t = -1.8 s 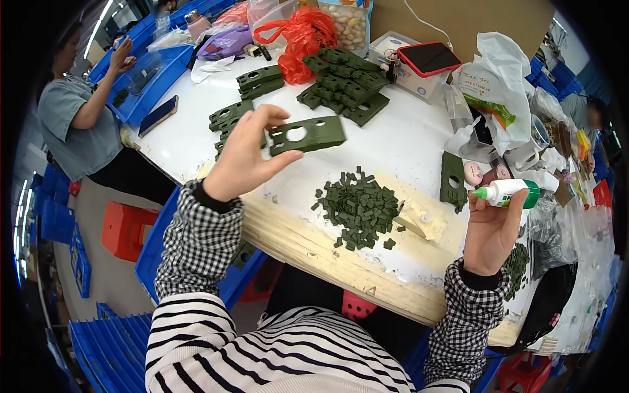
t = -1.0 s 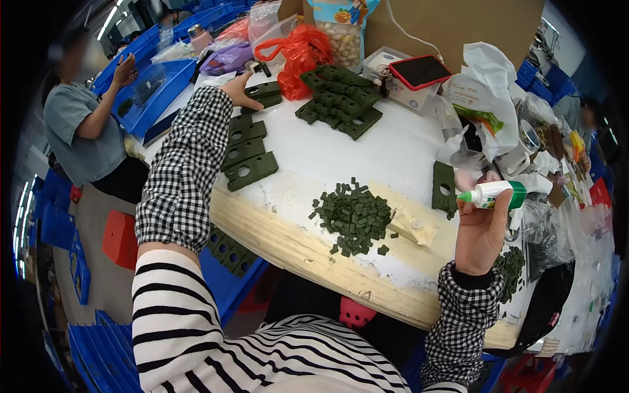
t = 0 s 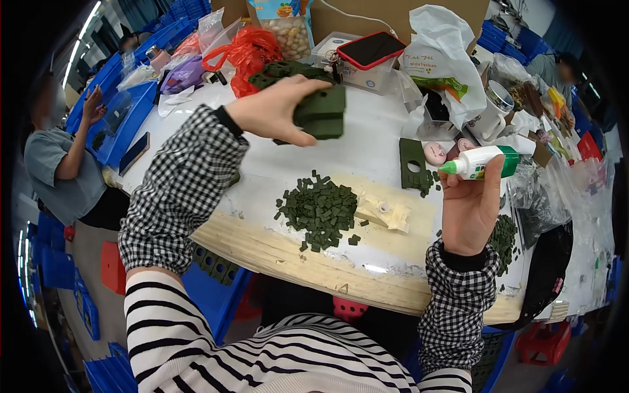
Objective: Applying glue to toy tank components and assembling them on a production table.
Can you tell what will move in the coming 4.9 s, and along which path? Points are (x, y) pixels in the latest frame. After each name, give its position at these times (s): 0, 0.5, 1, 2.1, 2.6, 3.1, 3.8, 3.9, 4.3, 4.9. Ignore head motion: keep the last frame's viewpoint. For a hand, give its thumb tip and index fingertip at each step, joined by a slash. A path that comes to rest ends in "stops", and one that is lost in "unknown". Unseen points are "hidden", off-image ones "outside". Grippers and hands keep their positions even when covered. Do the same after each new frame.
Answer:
white and green glue bottle: (483, 163) (485, 159) (464, 162) (447, 168) (451, 167) (447, 168) (460, 162) (464, 163) (429, 177) (420, 178)
green toy tank hull: (320, 100) (366, 123) (379, 164) (375, 168) (375, 167) (372, 160) (369, 152) (369, 158) (373, 210) (373, 213)
green toy tank hull: (320, 128) (356, 135) stops
green toy tank hull: (320, 115) (361, 120) stops
left hand: (307, 138)/(328, 84) (354, 138)/(354, 113) (366, 187)/(379, 143) (362, 196)/(379, 150) (364, 196)/(378, 149) unknown
right hand: (502, 161)/(476, 150) (500, 154)/(480, 149) (472, 159)/(462, 140) (437, 171)/(443, 152) (458, 165)/(452, 143) (437, 171)/(446, 150) (481, 159)/(458, 140) (485, 160)/(461, 139) (424, 183)/(418, 163) (414, 185)/(405, 170)

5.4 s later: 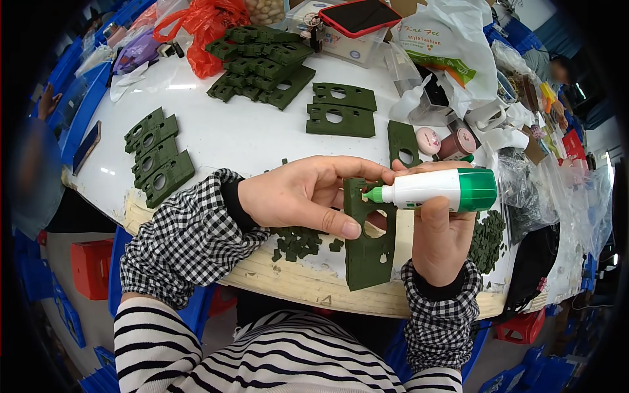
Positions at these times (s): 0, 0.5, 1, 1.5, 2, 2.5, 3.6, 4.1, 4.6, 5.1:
white and green glue bottle: (435, 191) (434, 191) (458, 179) (455, 178) (456, 177) (454, 178) (486, 168) (480, 168) (476, 166) (486, 163)
green toy tank hull: (371, 232) (371, 231) (370, 230) (369, 229) (368, 229) (368, 228) (217, 92) (140, 109) (140, 114) (140, 114)
green toy tank hull: (340, 121) (340, 121) (340, 121) (340, 121) (340, 121) (340, 121) (340, 121) (340, 121) (340, 121) (363, 126)
left hand: (357, 236)/(393, 182) (358, 235)/(392, 180) (356, 236)/(395, 173) (359, 236)/(396, 171) (356, 235)/(394, 173) (355, 231)/(392, 170) (206, 104)/(205, 46) (135, 118)/(123, 114) (258, 121)/(261, 89) (345, 146)/(353, 118)
right hand: (440, 203)/(420, 171) (433, 204)/(413, 173) (480, 179)/(450, 160) (470, 177)/(448, 157) (477, 175)/(448, 158) (470, 177)/(444, 160) (509, 169)/(479, 141) (503, 168)/(475, 137) (500, 167)/(475, 143) (505, 160)/(486, 146)

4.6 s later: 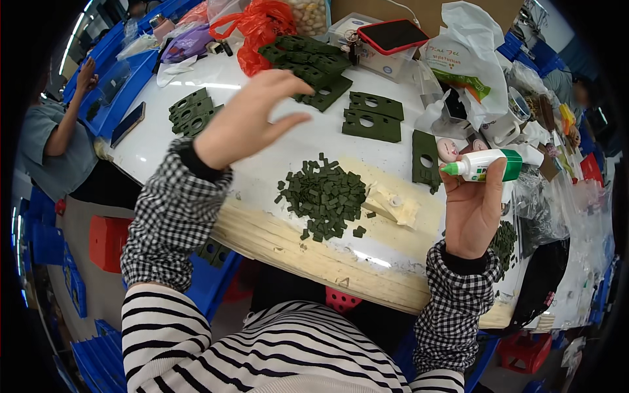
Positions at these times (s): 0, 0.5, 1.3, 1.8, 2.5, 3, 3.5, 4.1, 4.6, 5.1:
white and green glue bottle: (485, 165) (493, 163) (476, 165) (476, 166) (477, 166) (477, 166) (482, 164) (456, 170) stops
green toy tank hull: (371, 125) (391, 129) (404, 175) (404, 176) (404, 174) (403, 175) (397, 144) (402, 213) stops
left hand: (302, 116)/(307, 90) (374, 145)/(383, 121) (379, 192)/(409, 147) (380, 192)/(411, 148) (379, 191)/(408, 146) (379, 191)/(409, 146) (385, 154)/(388, 110) (395, 200)/(413, 167) stops
right hand: (504, 166)/(484, 146) (508, 159)/(493, 148) (471, 161)/(469, 147) (474, 161)/(471, 148) (474, 161)/(473, 147) (475, 161)/(470, 149) (500, 161)/(482, 148) (449, 177)/(448, 155) (443, 177)/(447, 154) (453, 174)/(449, 153)

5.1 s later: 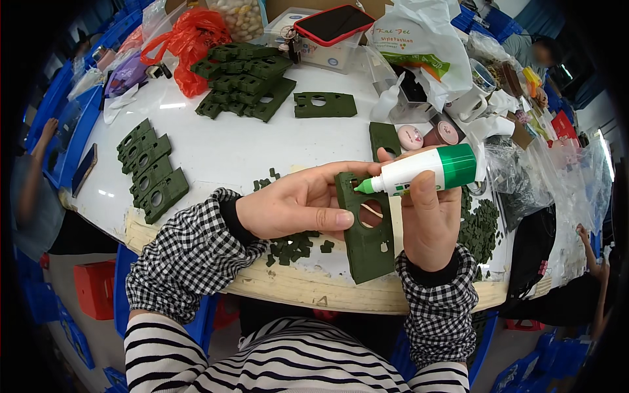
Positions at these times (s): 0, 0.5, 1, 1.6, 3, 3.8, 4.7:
white and green glue bottle: (421, 171) (419, 172) (439, 166) (440, 163) (442, 162) (465, 153) (476, 145)
green toy tank hull: (367, 225) (366, 225) (361, 224) (361, 224) (361, 223) (188, 212) (178, 210)
left hand: (356, 217)/(371, 170) (355, 213)/(375, 171) (352, 216)/(370, 169) (347, 215)/(370, 170) (348, 210)/(372, 167) (190, 230)/(163, 196) unknown
right hand: (418, 177)/(411, 151) (412, 179)/(410, 141) (437, 166)/(434, 136) (456, 158)/(439, 129) (461, 157)/(439, 138) (486, 151)/(457, 132) (494, 141)/(467, 124)

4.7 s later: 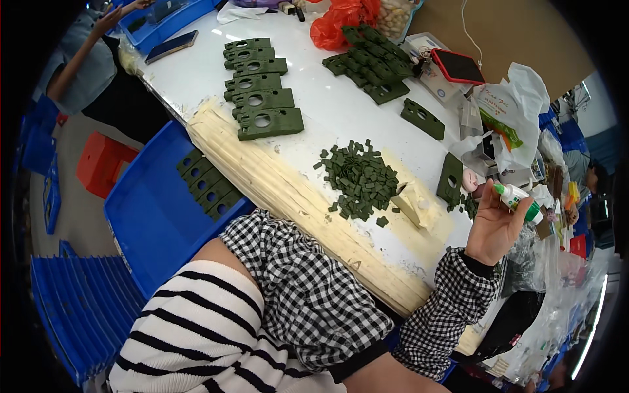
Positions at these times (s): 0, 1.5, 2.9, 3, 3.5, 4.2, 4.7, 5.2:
white and green glue bottle: (517, 201) (520, 203) (498, 196) stops
green toy tank hull: (423, 119) (423, 119) (448, 171) stops
left hand: outside (472, 242)/(471, 223) (425, 186)/(456, 155) stops
right hand: (530, 204)/(517, 184) (531, 206)/(520, 186) (497, 192)/(508, 177) (496, 191)/(506, 177) (497, 193)/(498, 178) (502, 195)/(506, 178) (500, 195)/(506, 178) (495, 192)/(503, 176)

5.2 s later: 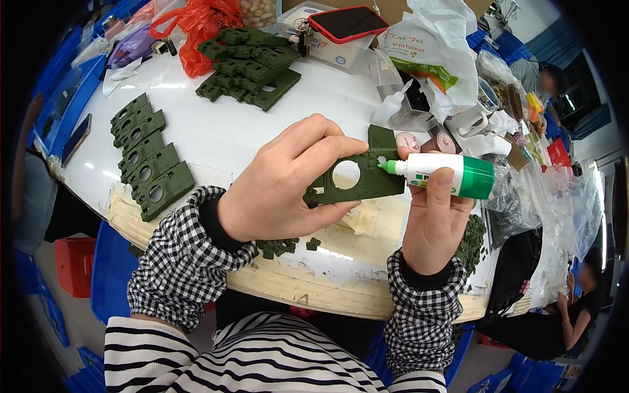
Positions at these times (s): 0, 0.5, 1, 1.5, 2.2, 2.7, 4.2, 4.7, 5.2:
white and green glue bottle: (440, 174) (447, 170) (434, 188) (426, 189) (424, 189) (424, 191) (449, 179) stops
green toy tank hull: (356, 176) (341, 136) (362, 219) (359, 219) stops
left hand: (345, 197)/(366, 147) (335, 150)/(324, 87) (356, 221)/(379, 162) (357, 221)/(378, 164) (356, 221)/(377, 164) (355, 220)/(377, 164) (348, 221)/(372, 168) stops
right hand: (437, 171)/(446, 139) (474, 170)/(450, 140) (447, 204)/(428, 160) (426, 205)/(423, 161) (424, 202)/(422, 160) (421, 203)/(419, 165) (456, 180)/(462, 140) (459, 179)/(460, 139) (454, 179)/(459, 138)

